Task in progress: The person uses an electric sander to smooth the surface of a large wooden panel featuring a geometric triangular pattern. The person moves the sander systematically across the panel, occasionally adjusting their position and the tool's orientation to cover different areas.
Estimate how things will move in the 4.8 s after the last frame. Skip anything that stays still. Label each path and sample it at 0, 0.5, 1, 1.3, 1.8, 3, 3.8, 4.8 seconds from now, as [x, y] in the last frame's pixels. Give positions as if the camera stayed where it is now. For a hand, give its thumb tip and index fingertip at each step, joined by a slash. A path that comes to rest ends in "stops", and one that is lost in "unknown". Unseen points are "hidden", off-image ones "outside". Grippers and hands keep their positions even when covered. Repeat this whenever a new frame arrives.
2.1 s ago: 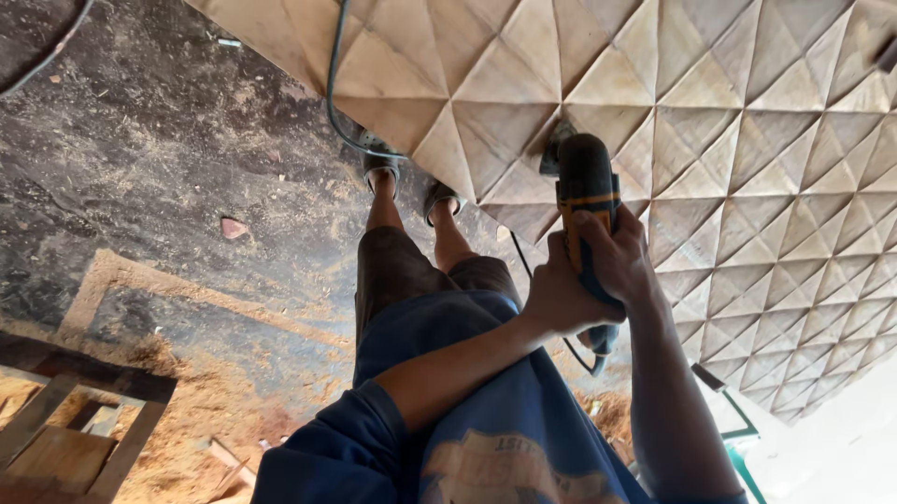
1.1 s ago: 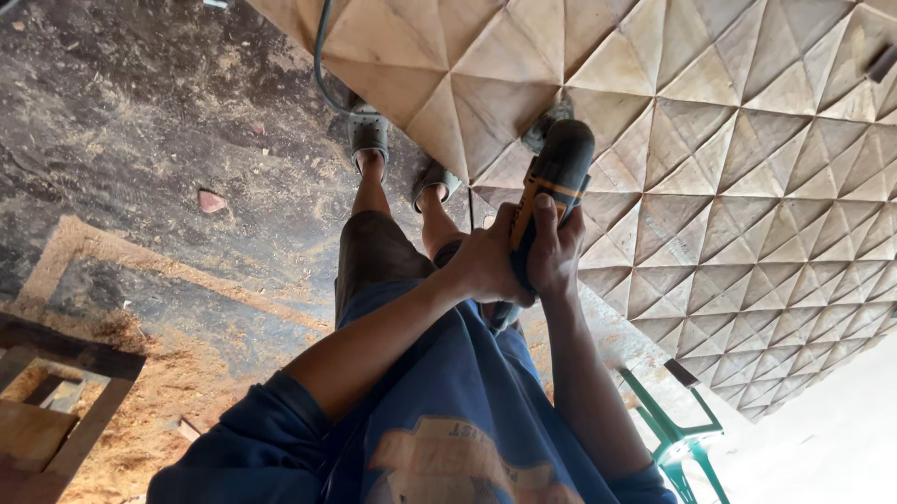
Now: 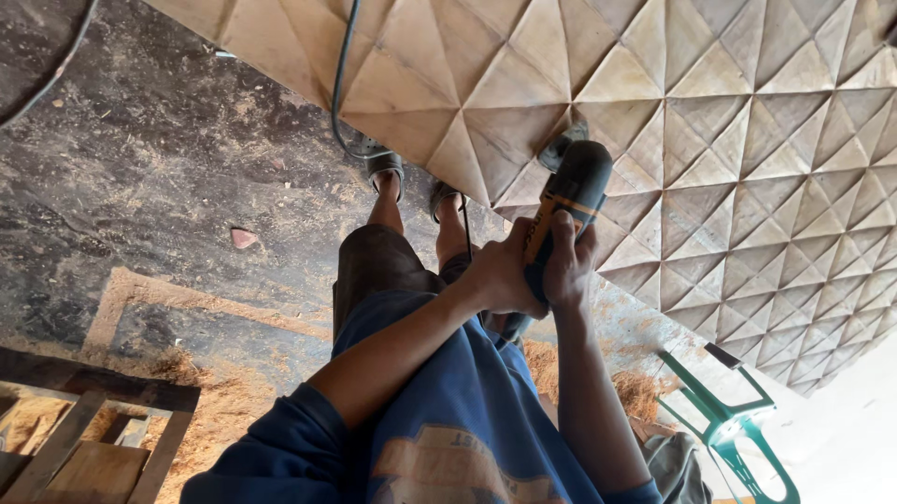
black and orange corded detail sander: [563, 217] [561, 221] [572, 227] [567, 222] [567, 235] [586, 220] [584, 243] [574, 234]
left hand: [547, 311]/[534, 230] [547, 315]/[531, 231] [561, 318]/[542, 236] [562, 311]/[544, 231] [583, 328]/[547, 246] [619, 324]/[593, 247] [595, 342]/[587, 259] [581, 321]/[547, 249]
right hand: [568, 216]/[559, 219] [564, 218]/[557, 216] [575, 221]/[564, 221] [567, 219]/[560, 215] [577, 234]/[566, 221] [596, 214]/[580, 220] [594, 236]/[580, 239] [582, 228]/[577, 221]

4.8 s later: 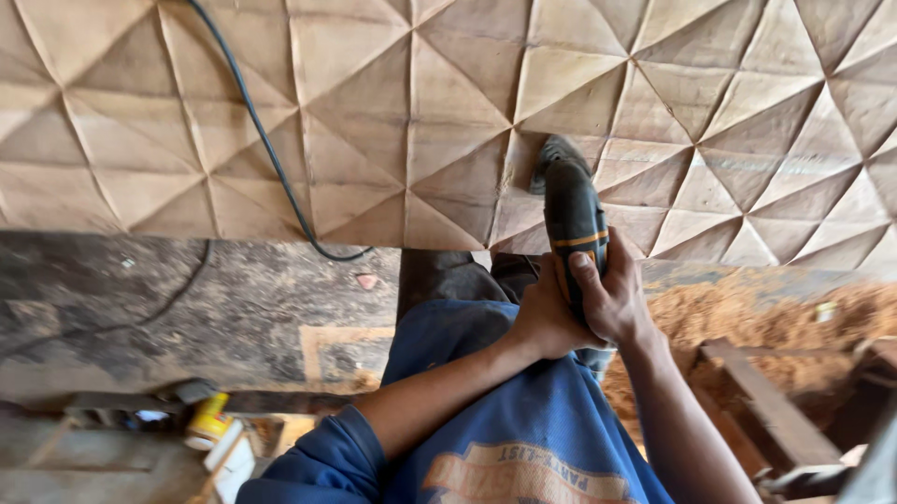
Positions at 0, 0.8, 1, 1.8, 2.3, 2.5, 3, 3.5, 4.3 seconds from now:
black and orange corded detail sander: [579, 245] [560, 250] [553, 243] [560, 250] [556, 244] [580, 250] [550, 245] [552, 249] [716, 159]
left hand: [616, 335]/[565, 261] [556, 346]/[531, 272] [551, 338]/[523, 263] [566, 343]/[533, 268] [566, 337]/[531, 260] [584, 342]/[552, 265] [557, 328]/[527, 252] [570, 332]/[534, 253] [801, 260]/[739, 214]
right hand: [568, 252]/[579, 230] [563, 258]/[556, 243] [559, 252]/[553, 239] [558, 255]/[555, 238] [557, 252]/[558, 238] [577, 255]/[575, 240] [546, 253]/[551, 235] [548, 257]/[558, 233] [682, 225]/[694, 169]

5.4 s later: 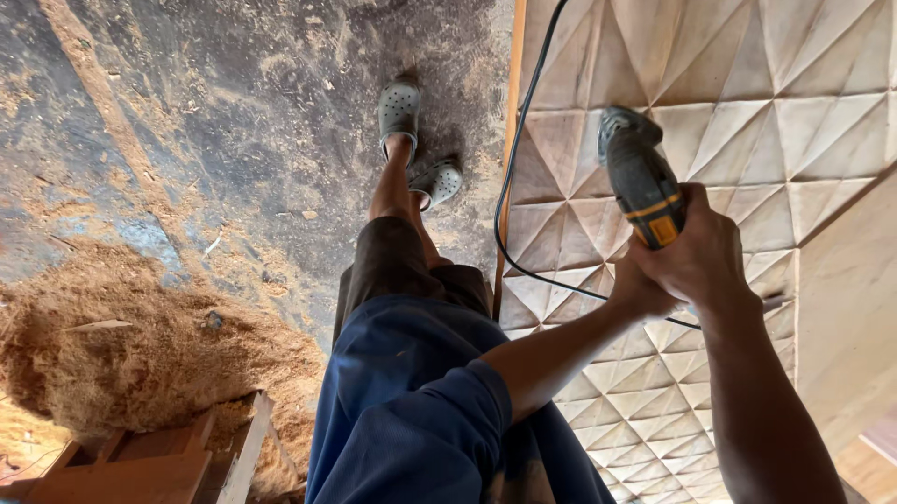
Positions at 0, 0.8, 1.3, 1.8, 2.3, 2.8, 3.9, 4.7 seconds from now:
black and orange corded detail sander: [655, 213] [622, 245] [630, 239] [633, 231] [634, 224] [637, 225] [533, 230] [524, 188]
left hand: [705, 288]/[677, 245] [648, 308]/[626, 262] [676, 291]/[654, 247] [671, 305]/[650, 264] [659, 312]/[637, 272] [659, 311]/[628, 272] [469, 284]/[515, 209] [446, 184]/[513, 138]
right hand: [630, 240]/[669, 196] [594, 260]/[633, 231] [604, 259]/[641, 222] [605, 257]/[646, 219] [602, 250]/[648, 217] [602, 250]/[648, 216] [510, 214]/[531, 215] [524, 144]/[522, 180]

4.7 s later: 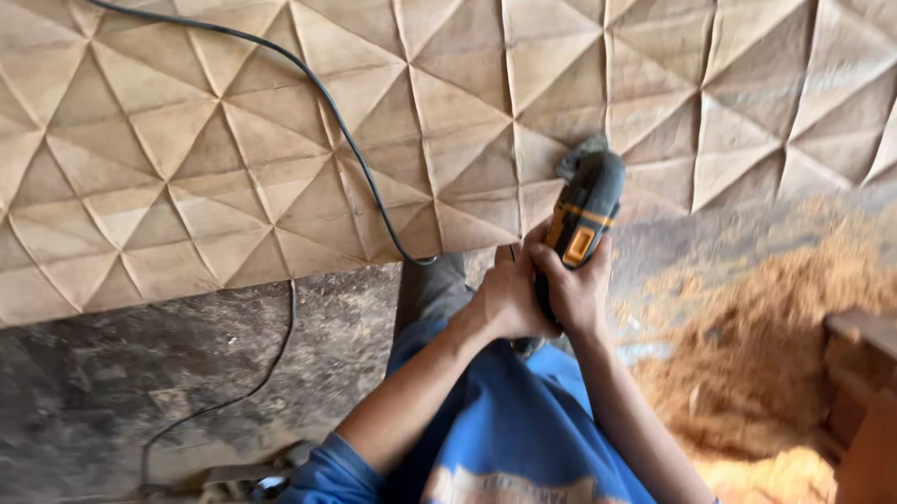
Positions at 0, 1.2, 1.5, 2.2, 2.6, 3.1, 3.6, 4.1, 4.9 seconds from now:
black and orange corded detail sander: [576, 234] [544, 232] [476, 169] [519, 100] [479, 95] [569, 174] [653, 252] [740, 137] [674, 116]
left hand: [565, 323]/[534, 236] [501, 333]/[500, 246] [411, 218]/[448, 171] [448, 110]/[495, 89] [396, 114]/[450, 86] [493, 217]/[546, 159] [563, 356]/[591, 248] [778, 254]/[708, 196] [820, 121]/[742, 111]
right hand: [537, 247]/[569, 229] [522, 231]/[526, 234] [464, 154]/[468, 155] [528, 75]/[521, 109] [471, 60]/[476, 104] [559, 169]/[555, 176] [606, 255]/[628, 245] [702, 181]/[726, 135] [670, 159]/[663, 97]

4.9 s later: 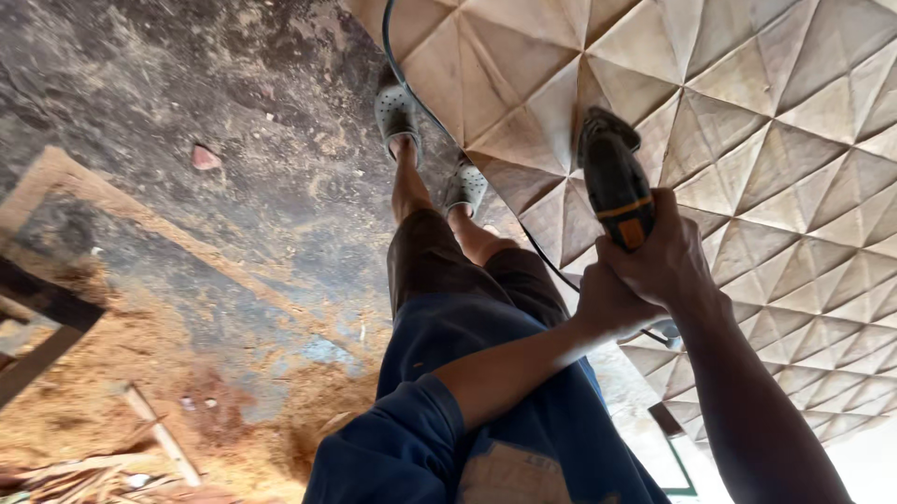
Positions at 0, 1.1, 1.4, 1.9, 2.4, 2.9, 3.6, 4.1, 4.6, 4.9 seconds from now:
black and orange corded detail sander: [626, 220] [630, 208] [632, 211] [664, 196] [668, 199] [667, 154] [674, 140] [674, 129] [649, 221] [648, 189]
left hand: [684, 306]/[643, 262] [668, 302]/[619, 234] [669, 304]/[619, 235] [723, 289]/[657, 229] [757, 281]/[694, 225] [757, 242]/[707, 202] [771, 241]/[720, 181] [769, 239]/[720, 186] [731, 306]/[684, 253] [730, 267]/[672, 215]
right hand: [602, 242]/[643, 199] [590, 238]/[639, 201] [591, 239]/[640, 202] [628, 229]/[669, 187] [634, 233]/[672, 178] [638, 193]/[677, 136] [640, 186]/[690, 126] [636, 181]/[672, 128] [615, 254]/[655, 201] [620, 222]/[664, 175]

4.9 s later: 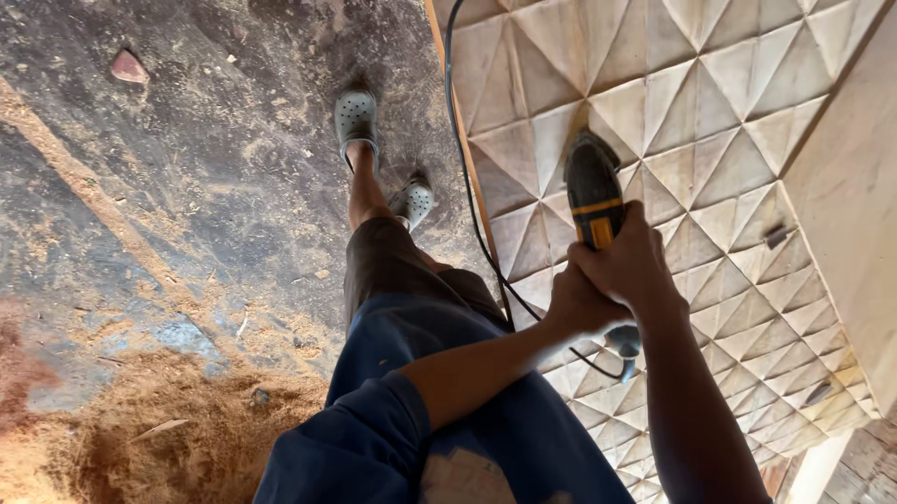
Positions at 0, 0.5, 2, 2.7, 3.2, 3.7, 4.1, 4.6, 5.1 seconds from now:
black and orange corded detail sander: [601, 227] [593, 234] [543, 226] [545, 230] [549, 231] [555, 221] [539, 230] [549, 222] [551, 238]
left hand: [649, 308]/[610, 257] [640, 317]/[609, 268] [538, 315]/[535, 257] [538, 320]/[535, 272] [543, 325]/[542, 270] [546, 323]/[542, 263] [534, 319]/[536, 260] [542, 317]/[541, 256] [548, 320]/[542, 260]
right hand: [575, 246]/[617, 218] [567, 255]/[606, 226] [549, 240]/[569, 223] [548, 244]/[571, 233] [546, 243]/[570, 233] [544, 237]/[571, 232] [538, 236]/[564, 230] [533, 234]/[557, 229] [540, 251]/[555, 234]

